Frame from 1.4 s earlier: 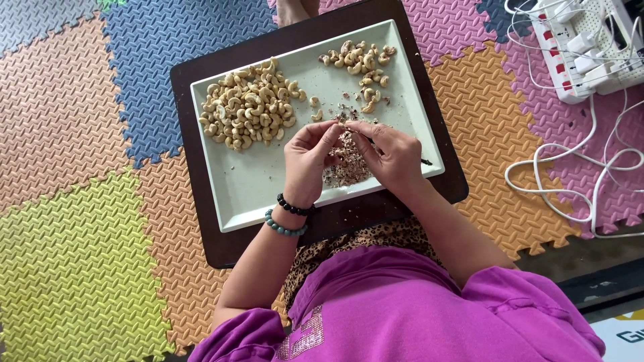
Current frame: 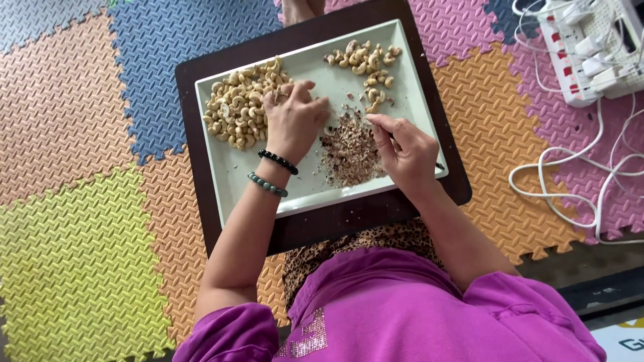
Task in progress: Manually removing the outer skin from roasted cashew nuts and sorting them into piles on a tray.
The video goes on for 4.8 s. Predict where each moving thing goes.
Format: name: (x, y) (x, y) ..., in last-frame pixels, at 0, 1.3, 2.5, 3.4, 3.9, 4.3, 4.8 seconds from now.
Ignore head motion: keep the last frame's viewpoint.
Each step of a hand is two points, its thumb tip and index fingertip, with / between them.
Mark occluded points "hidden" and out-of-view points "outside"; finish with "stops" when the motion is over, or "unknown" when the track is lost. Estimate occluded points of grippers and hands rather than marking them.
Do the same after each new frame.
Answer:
left hand: (327, 109)/(327, 105) (347, 134)/(345, 120) (345, 135)/(347, 125) (346, 134)/(350, 122) (345, 136)/(348, 125) (343, 132)/(344, 123) (345, 134)/(344, 120)
right hand: (375, 126)/(370, 119) (359, 132)/(356, 121) (363, 141)/(358, 136) (362, 141)/(358, 134) (361, 141)/(356, 134) (368, 135)/(361, 126) (360, 134)/(356, 120)

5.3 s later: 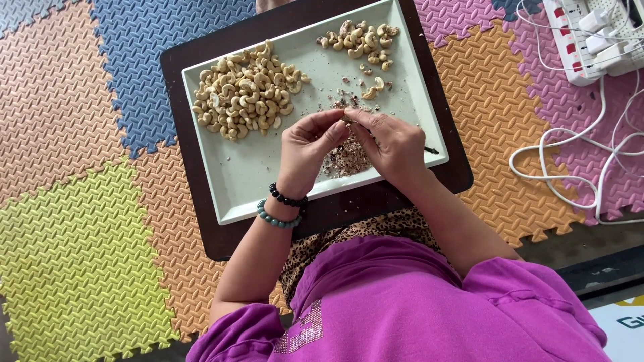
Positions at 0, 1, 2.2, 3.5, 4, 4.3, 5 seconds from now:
left hand: (341, 126)/(339, 113) (340, 123)/(339, 113) (332, 116)/(336, 111) (341, 125)/(339, 102) stops

